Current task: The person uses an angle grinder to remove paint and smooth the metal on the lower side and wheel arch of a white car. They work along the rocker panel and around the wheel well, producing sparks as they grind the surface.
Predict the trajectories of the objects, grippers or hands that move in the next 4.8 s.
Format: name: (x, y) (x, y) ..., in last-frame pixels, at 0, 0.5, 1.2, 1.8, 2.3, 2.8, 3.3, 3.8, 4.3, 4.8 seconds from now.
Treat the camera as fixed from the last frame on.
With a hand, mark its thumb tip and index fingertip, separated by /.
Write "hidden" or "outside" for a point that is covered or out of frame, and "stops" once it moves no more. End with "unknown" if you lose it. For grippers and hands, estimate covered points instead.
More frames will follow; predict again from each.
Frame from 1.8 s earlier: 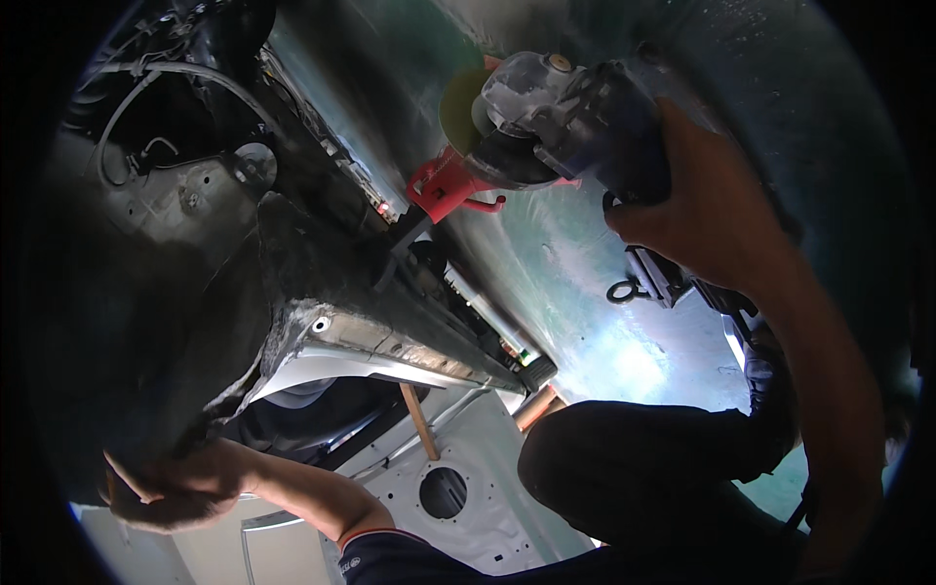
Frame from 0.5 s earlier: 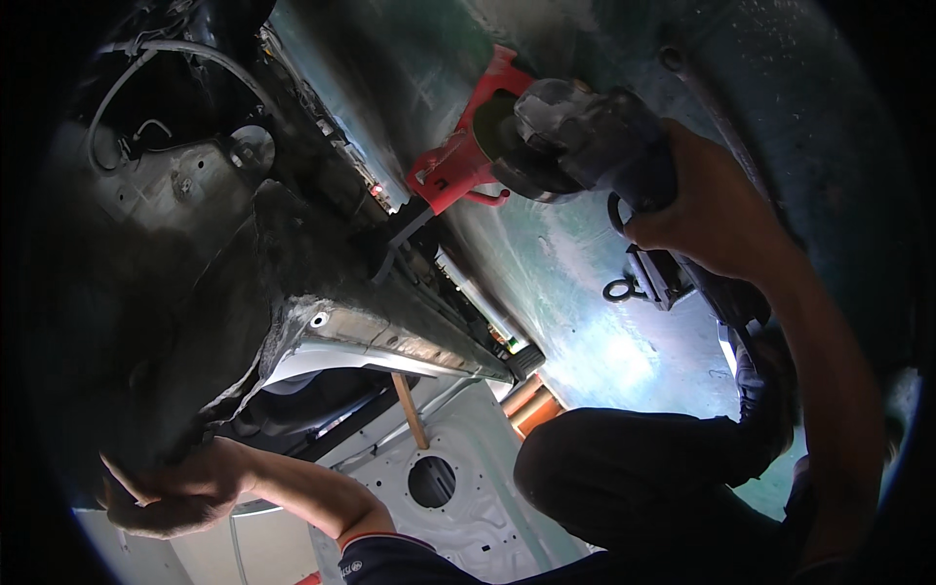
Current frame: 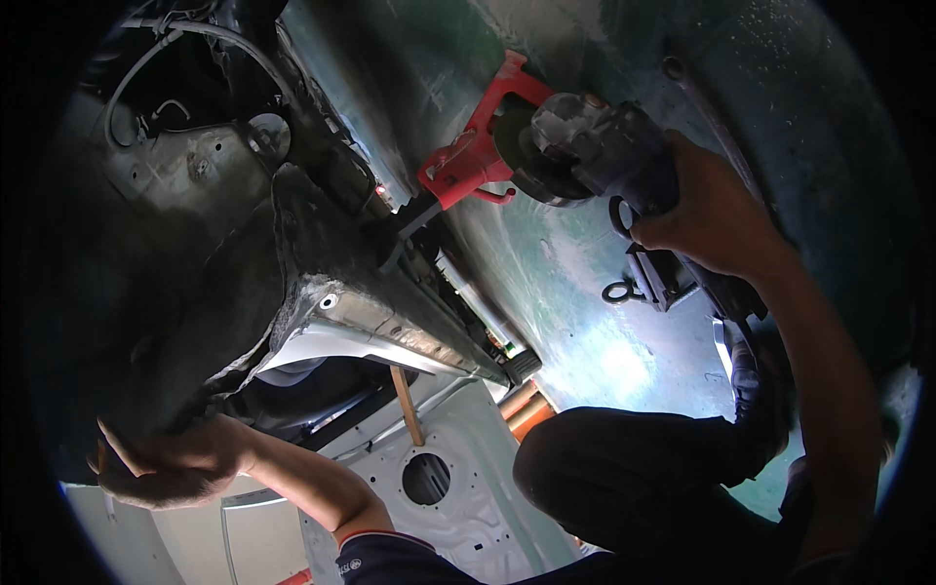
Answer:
cigarette: hidden hidden (104, 473) (103, 471) (106, 454) (107, 428) (513, 577) outside hidden hidden
left hand: (151, 457)/(107, 456) (152, 455)/(103, 466) (186, 475)/(101, 467) (150, 450)/(95, 440) (132, 424)/(105, 453) (147, 426)/(114, 456) outside outside (700, 416)/(684, 259) unknown
right hand: (649, 230)/(660, 170) (648, 235)/(657, 173) (644, 240)/(652, 166) (643, 239)/(637, 165) (647, 230)/(664, 170) (666, 204)/(689, 150) (721, 124)/(757, 67) (709, 142)/(719, 96) (701, 173)/(714, 53) unknown

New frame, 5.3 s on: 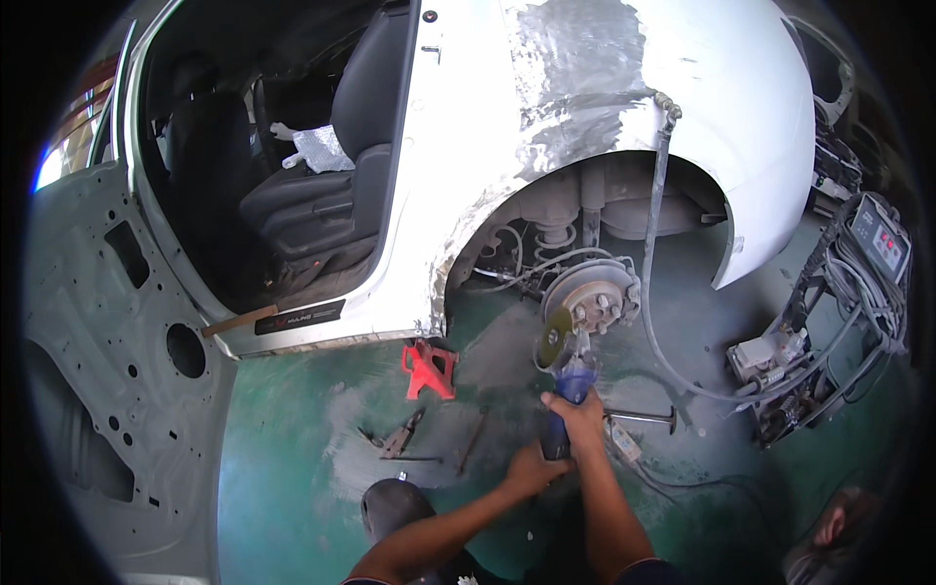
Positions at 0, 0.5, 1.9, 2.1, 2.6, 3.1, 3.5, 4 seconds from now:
left hand: (573, 465)/(554, 453) (579, 478)/(552, 462) (466, 168)/(447, 163) (443, 156)/(435, 153) (438, 159)/(431, 161) (476, 185)/(451, 179) (467, 173)/(447, 171) (434, 160)/(428, 158)
right hand: (546, 398)/(564, 387) (544, 418)/(558, 401) (505, 431)/(516, 420) (502, 446)/(516, 432) (498, 452)/(509, 436) (516, 448)/(530, 435) (510, 454)/(530, 439) (487, 448)/(502, 434)

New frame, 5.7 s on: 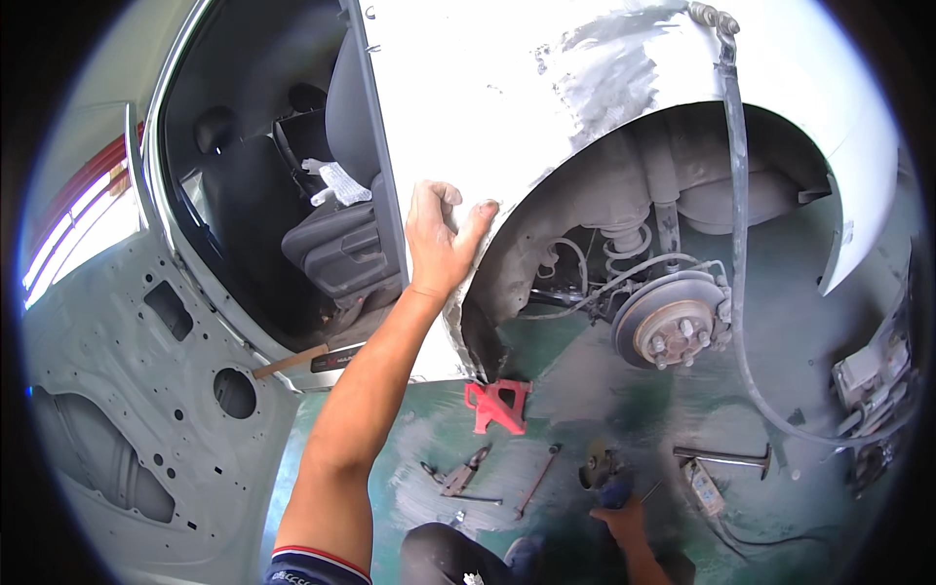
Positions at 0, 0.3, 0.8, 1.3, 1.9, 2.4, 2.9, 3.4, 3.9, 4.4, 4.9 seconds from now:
left hand: (493, 206)/(451, 204) (497, 206)/(454, 204) (540, 460)/(524, 435) (646, 495)/(636, 454) (655, 399)/(675, 350) (671, 200)/(702, 220) (655, 141)/(696, 171) (652, 135)/(693, 162) (655, 150)/(690, 171) (641, 149)/(676, 161) (640, 156)/(673, 166)
right hand: (594, 511)/(609, 495) (605, 514)/(617, 503) (611, 498)/(627, 481) (594, 429)/(620, 391) (646, 369)/(688, 320) (675, 245)/(708, 201) (674, 197)/(702, 153) (671, 191)/(699, 148) (671, 212)/(700, 161) (665, 206)/(696, 164) (660, 211)/(691, 168)

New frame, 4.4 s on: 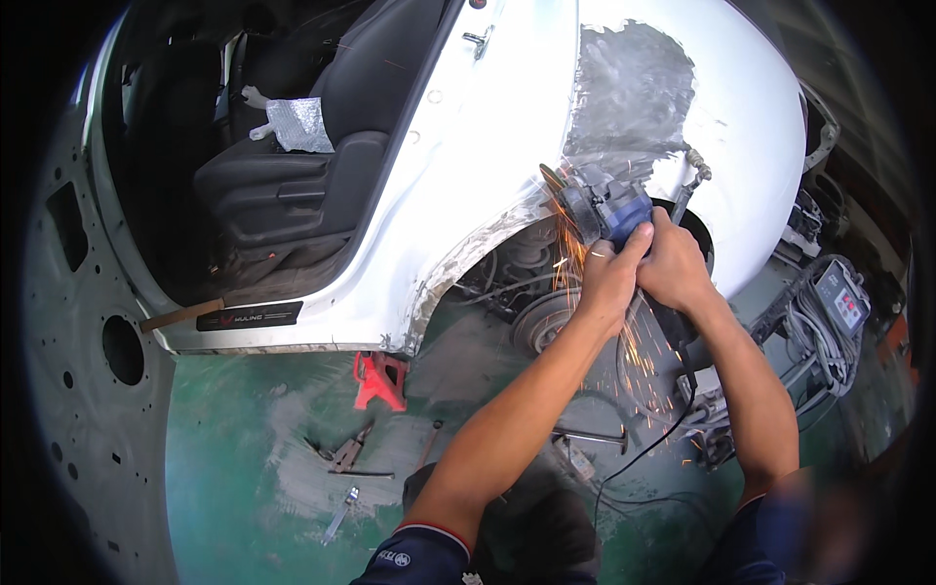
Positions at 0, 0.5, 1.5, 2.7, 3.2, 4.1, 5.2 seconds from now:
left hand: (643, 225)/(648, 233) (639, 227)/(644, 234) (631, 237)/(636, 243) (632, 257)/(638, 260) (620, 342)/(620, 345) (601, 379)/(601, 379) (664, 248)/(667, 262)
right hand: (633, 253)/(655, 236) (630, 256)/(652, 238) (628, 260)/(647, 248) (624, 276)/(647, 262) (612, 359)/(631, 343) (593, 395)/(612, 377) (651, 270)/(672, 248)

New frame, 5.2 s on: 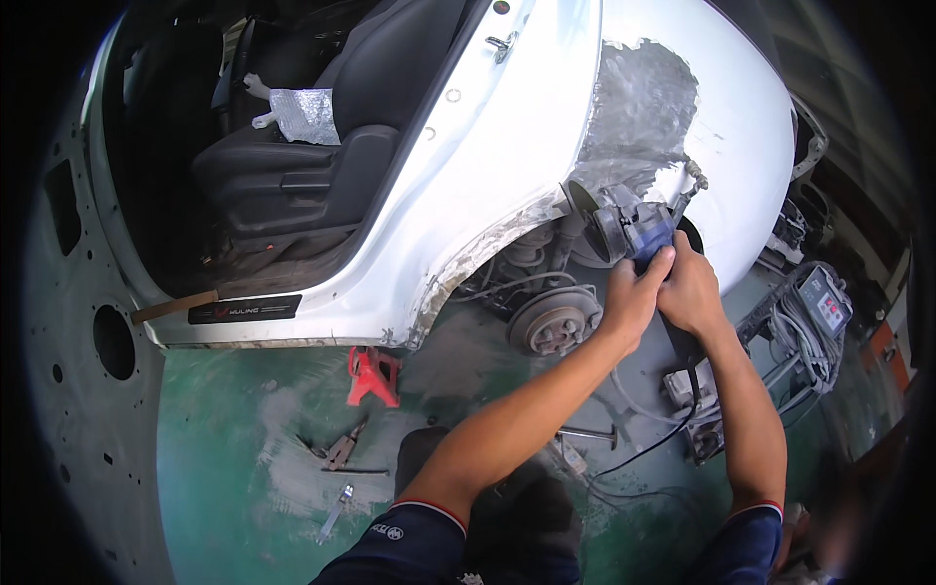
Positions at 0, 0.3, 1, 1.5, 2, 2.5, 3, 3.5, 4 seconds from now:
left hand: (667, 250)/(667, 263) (663, 233)/(664, 244) (656, 227)/(657, 239) (652, 224)/(654, 236) (649, 216)/(650, 230) (644, 211)/(646, 225) (640, 210)/(644, 229) (635, 209)/(641, 228) (622, 206)/(629, 216)
right hand: (652, 270)/(671, 250) (649, 254)/(669, 236) (643, 249)/(662, 232) (640, 247)/(659, 230) (637, 242)/(658, 226) (634, 240)/(657, 220) (632, 237)/(654, 218) (633, 236)/(652, 219) (626, 236)/(642, 221)

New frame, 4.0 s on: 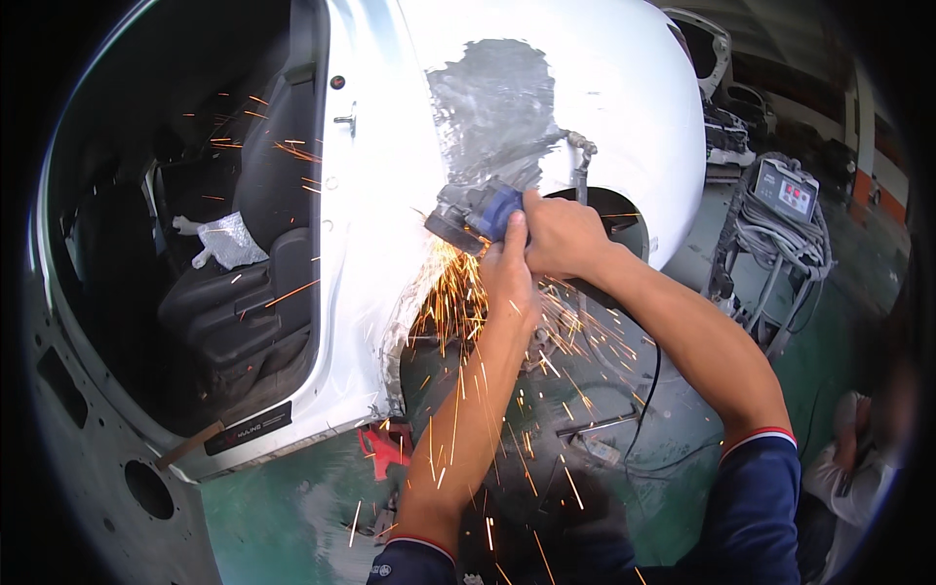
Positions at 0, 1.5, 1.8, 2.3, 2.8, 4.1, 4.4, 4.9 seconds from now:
left hand: (510, 215)/(528, 219) (486, 207)/(509, 195) (519, 227)/(539, 225) (578, 392)/(579, 388) (595, 408)/(592, 414) (558, 237)/(561, 263) stops
right hand: (529, 240)/(541, 217) (516, 242)/(523, 218) (540, 249)/(550, 229) (572, 403)/(590, 383) (578, 432)/(605, 407) (549, 280)/(556, 256) stops

